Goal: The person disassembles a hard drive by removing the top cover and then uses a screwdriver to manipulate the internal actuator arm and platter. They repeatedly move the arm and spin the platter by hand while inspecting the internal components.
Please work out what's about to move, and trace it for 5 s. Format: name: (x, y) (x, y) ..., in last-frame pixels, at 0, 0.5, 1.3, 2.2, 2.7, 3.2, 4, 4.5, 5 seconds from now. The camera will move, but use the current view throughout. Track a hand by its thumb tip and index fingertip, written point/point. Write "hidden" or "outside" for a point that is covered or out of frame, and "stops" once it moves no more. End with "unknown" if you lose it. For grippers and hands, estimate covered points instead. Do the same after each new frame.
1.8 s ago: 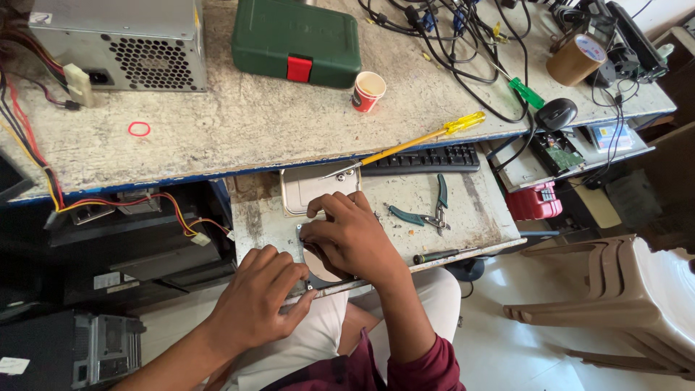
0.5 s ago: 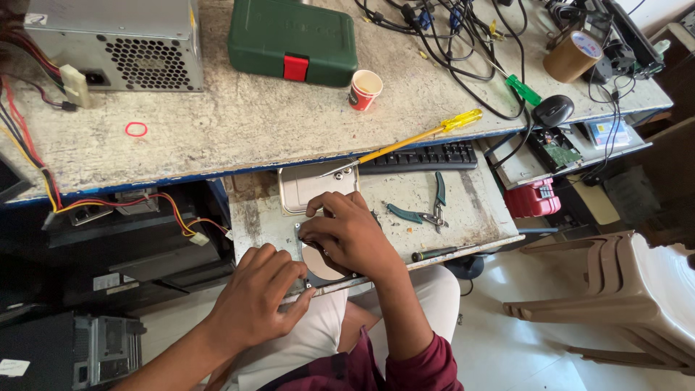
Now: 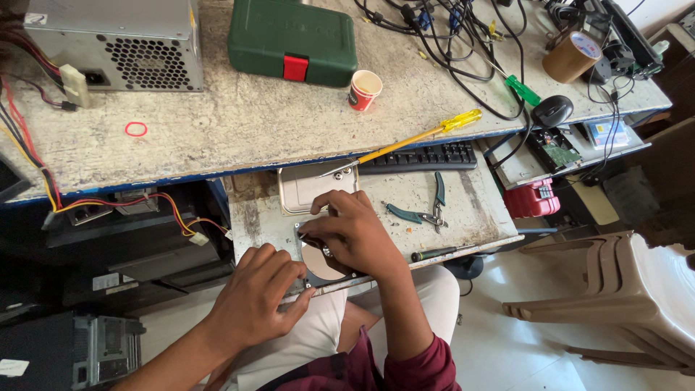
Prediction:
small dark-handled precision screwdriver: (440, 252) (440, 252) (440, 252) (440, 252) (440, 252) (440, 252) (440, 252) (440, 252) (462, 251)
left hand: (309, 294)/(299, 278) (308, 294)/(298, 278) (309, 295)/(299, 278) (309, 294)/(300, 274) (311, 292)/(303, 239) (315, 294)/(298, 227) (313, 293)/(300, 226) (314, 292)/(303, 228) (314, 292)/(309, 233)
right hand: (321, 238)/(302, 229) (323, 236)/(305, 227) (310, 238)/(302, 232) (365, 228)/(352, 216) (428, 231)/(429, 221) (423, 228)/(423, 221) (464, 247)/(465, 239) (449, 262)/(431, 238) (447, 262)/(437, 247)

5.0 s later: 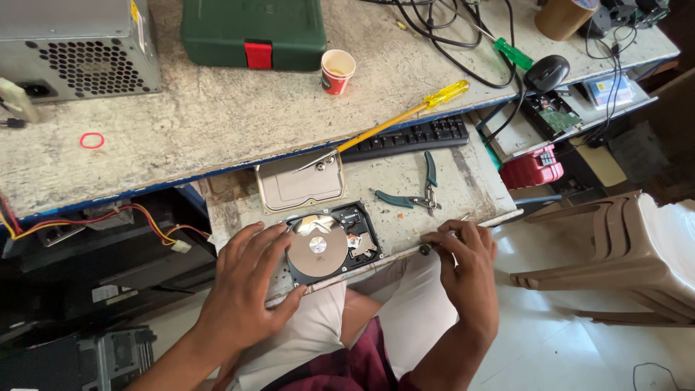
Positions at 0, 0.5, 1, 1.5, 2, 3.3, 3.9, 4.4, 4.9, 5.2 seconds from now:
open hard drive with exposed platter: (330, 242) (330, 242) (330, 242) (330, 242) (334, 245) (331, 248) (346, 242) stops
small dark-handled precision screwdriver: (443, 244) (476, 231) (456, 216) (454, 210) (462, 212) (456, 217) (459, 216) (456, 214) (466, 215) (490, 233)
small round silver platter clamp: hidden hidden hidden hidden hidden hidden hidden (299, 233) (284, 233) (286, 241)
left hand: (301, 292)/(289, 233) (249, 299)/(235, 242) (276, 291)/(256, 238) (315, 300)/(294, 210) (322, 293)/(314, 198) (271, 244)/(297, 195) (292, 242)/(309, 197) (298, 252)/(312, 197) (288, 247)/(289, 196) (284, 252)/(287, 227)
right hand: (439, 249)/(427, 235) (479, 235)/(494, 226) (472, 214)/(499, 197) (471, 212)/(495, 197) (470, 213)/(495, 198) (468, 212)/(494, 198) (473, 216)/(502, 201) (469, 214)/(496, 200) (479, 218)/(487, 205) (493, 246)/(507, 233)

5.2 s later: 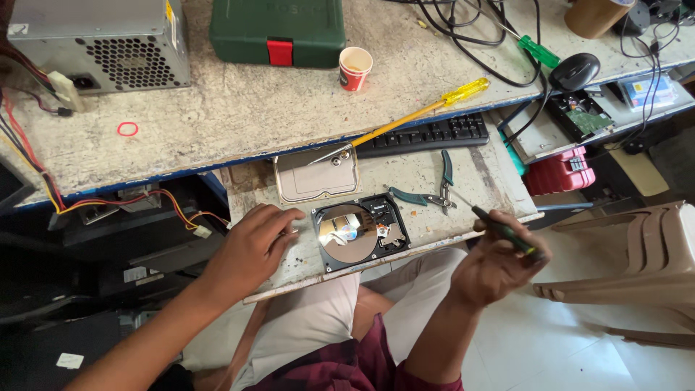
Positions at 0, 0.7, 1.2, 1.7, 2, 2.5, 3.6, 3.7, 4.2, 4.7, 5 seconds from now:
open hard drive with exposed platter: (359, 231) (360, 233) (341, 238) stops
small dark-handled precision screwdriver: (492, 224) (412, 213) (391, 221) (399, 226) (405, 226) (416, 223) stops
small round silver platter clamp: (299, 229) (302, 249) (312, 251) (331, 240) stops
left hand: (296, 239)/(301, 215) (297, 245)/(299, 229) (307, 256)/(314, 241) (325, 236)/(334, 215) (317, 235)/(334, 215) (322, 249)/(339, 213) (319, 253)/(341, 219) (317, 254)/(342, 217) (319, 254)/(342, 214) (324, 252)/(340, 215) (324, 251)/(341, 214)
right hand: (506, 244)/(522, 232) (413, 221)/(406, 204) (394, 225)/(388, 211) (398, 221)/(395, 210) (402, 222)/(401, 211) (409, 220)/(411, 208) stops

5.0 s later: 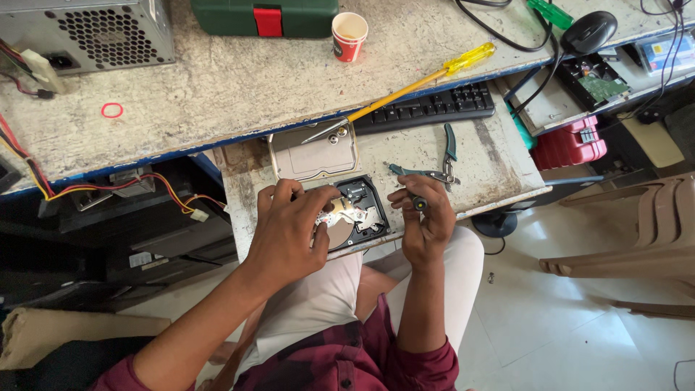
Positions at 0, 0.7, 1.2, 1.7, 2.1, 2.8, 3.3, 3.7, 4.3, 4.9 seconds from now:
left hand: (321, 232)/(337, 192) (320, 233)/(336, 192) (320, 233)/(335, 193) (319, 233)/(335, 194) (320, 232)/(334, 193) (323, 234)/(336, 194) (314, 230)/(350, 198) (313, 231)/(356, 210) (316, 229)/(344, 207) (318, 228)/(321, 216)

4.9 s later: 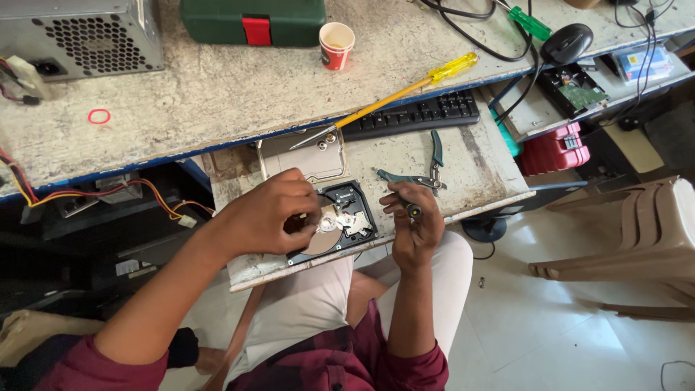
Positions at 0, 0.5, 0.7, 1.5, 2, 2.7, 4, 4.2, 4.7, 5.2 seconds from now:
small round silver platter clamp: (303, 220) (312, 225) (329, 232) (313, 228) (310, 225) (310, 225) (313, 224) stops
left hand: (309, 233)/(311, 222) (318, 238)/(330, 220) (323, 246)/(336, 227) (312, 248)/(318, 223) (302, 244)/(314, 214) (303, 236)/(315, 213) (295, 238)/(316, 213) (298, 239)/(310, 218) (299, 241)/(299, 223) (301, 232)/(302, 223)

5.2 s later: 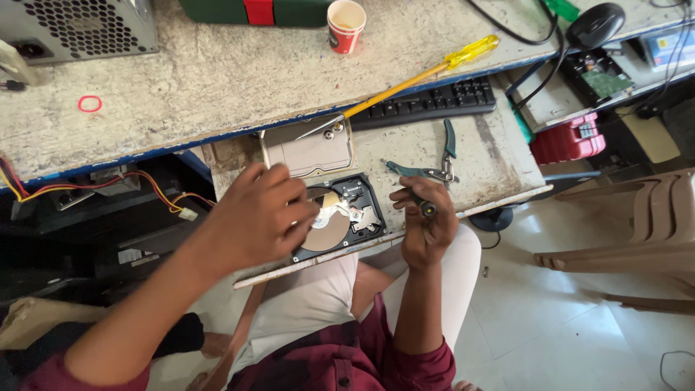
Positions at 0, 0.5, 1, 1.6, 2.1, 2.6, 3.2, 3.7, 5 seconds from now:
small dark-handled precision screwdriver: (421, 203) (424, 214) (387, 211) (392, 213) (392, 214) (394, 214) (394, 212) (393, 212) (393, 205)
left hand: (307, 226)/(308, 217) (312, 254)/(294, 184) (305, 252)/(301, 186) (304, 250)/(314, 203) (305, 254)/(321, 216) (307, 255)/(312, 204) (303, 254)/(307, 193) (302, 253)/(309, 195) (308, 251)/(313, 197)
right hand: (413, 200)/(420, 188) (454, 218)/(466, 194) (404, 216)/(416, 199) (410, 218)/(422, 199) (408, 220)/(421, 201) (410, 221)/(424, 202) (413, 217)/(423, 200) (410, 217)/(421, 199) (413, 206)/(422, 190)

